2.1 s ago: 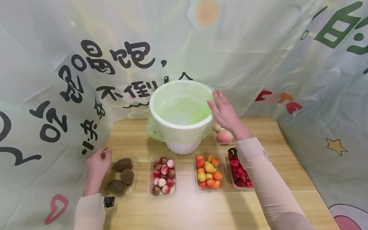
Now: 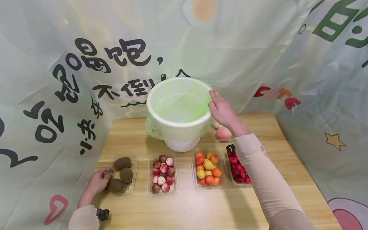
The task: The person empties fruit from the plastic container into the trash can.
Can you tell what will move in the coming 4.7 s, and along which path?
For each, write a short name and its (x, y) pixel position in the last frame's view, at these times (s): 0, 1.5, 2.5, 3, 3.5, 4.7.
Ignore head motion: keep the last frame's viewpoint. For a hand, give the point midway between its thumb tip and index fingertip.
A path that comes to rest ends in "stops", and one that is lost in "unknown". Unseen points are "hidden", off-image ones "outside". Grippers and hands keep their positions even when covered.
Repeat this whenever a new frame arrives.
clear plastic kiwi container: (121, 175) (119, 161) (116, 128) (116, 113) (124, 99) (153, 80)
left hand: (113, 174) (111, 161) (105, 130) (105, 115) (113, 100) (143, 82)

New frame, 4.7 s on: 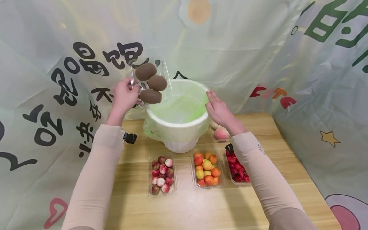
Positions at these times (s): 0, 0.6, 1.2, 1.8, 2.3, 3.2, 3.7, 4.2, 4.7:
clear plastic kiwi container: (151, 82) (159, 80) (160, 80) (159, 79) (160, 78) (160, 78) (161, 79) (161, 79) (157, 76)
left hand: (140, 84) (148, 81) (149, 81) (148, 80) (149, 76) (149, 75) (150, 77) (149, 76) (146, 75)

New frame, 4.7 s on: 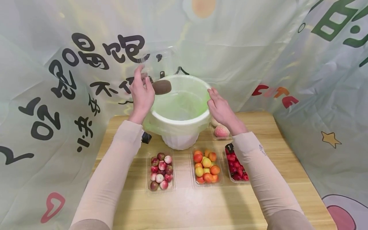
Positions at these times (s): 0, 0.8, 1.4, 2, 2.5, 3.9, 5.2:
clear plastic kiwi container: (159, 71) (159, 71) (151, 70) (128, 78) (116, 94) (127, 137) (125, 165)
left hand: (148, 70) (148, 69) (139, 69) (115, 77) (101, 91) (115, 136) (115, 162)

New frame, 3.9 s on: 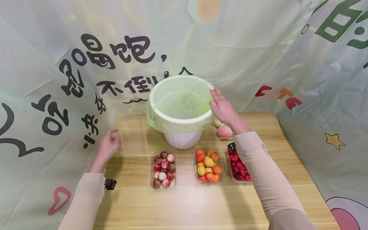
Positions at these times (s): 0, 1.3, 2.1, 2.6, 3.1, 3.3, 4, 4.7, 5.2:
clear plastic kiwi container: (131, 135) (129, 163) (128, 167) stops
left hand: (119, 134) (120, 160) (119, 162) (117, 161) (116, 151) (123, 149) (145, 158) (152, 164) (153, 166)

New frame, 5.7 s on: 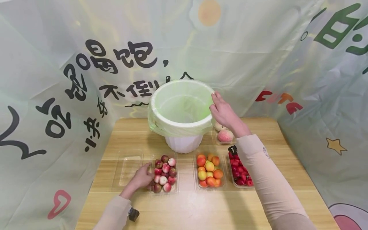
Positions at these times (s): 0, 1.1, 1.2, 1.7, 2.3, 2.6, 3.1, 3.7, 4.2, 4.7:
clear plastic plum container: (165, 174) (165, 172) (165, 171) (166, 164) (164, 157) (164, 158) (165, 145) (166, 115) (172, 97) (175, 88)
left hand: (154, 170) (157, 169) (157, 167) (158, 158) (154, 151) (152, 150) (154, 137) (155, 112) (160, 95) (167, 87)

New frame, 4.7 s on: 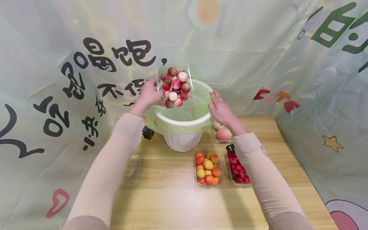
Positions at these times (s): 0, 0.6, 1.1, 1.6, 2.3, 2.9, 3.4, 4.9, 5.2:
left hand: (165, 86) (163, 85) (164, 83) (164, 83) (164, 82) (164, 81) (164, 80) stops

